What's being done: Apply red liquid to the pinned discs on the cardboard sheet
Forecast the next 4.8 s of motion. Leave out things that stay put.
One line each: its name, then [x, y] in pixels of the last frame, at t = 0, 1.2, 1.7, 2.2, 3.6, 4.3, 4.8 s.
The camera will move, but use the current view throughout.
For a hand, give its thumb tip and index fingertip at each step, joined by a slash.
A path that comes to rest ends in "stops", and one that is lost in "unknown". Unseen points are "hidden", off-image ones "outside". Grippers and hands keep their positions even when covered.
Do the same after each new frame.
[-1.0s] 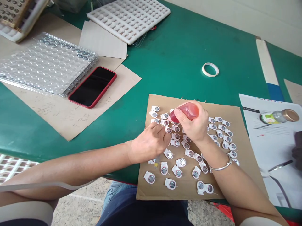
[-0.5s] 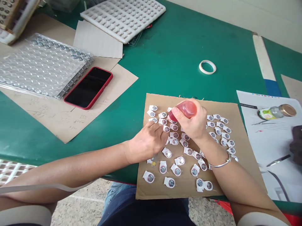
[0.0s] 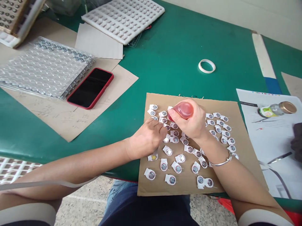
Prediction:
squeeze bottle of red liquid: [182, 111] [194, 125] [192, 125] [190, 128] [191, 127] [189, 128] [187, 128]
thin metal tool with yellow end: [155, 153] [150, 132] [150, 132] [150, 132] [151, 131] [149, 125] [148, 125]
left hand: [162, 133]/[161, 137] [159, 128]/[160, 128] [158, 127]/[160, 128] [157, 127]/[160, 129] [157, 127]/[160, 128] [158, 124]/[159, 127] [158, 124]/[159, 126]
right hand: [168, 112]/[178, 108] [185, 127]/[189, 119] [184, 126]/[187, 117] [181, 130]/[185, 120] [183, 128]/[185, 119] [181, 129]/[184, 120] [180, 129]/[183, 119]

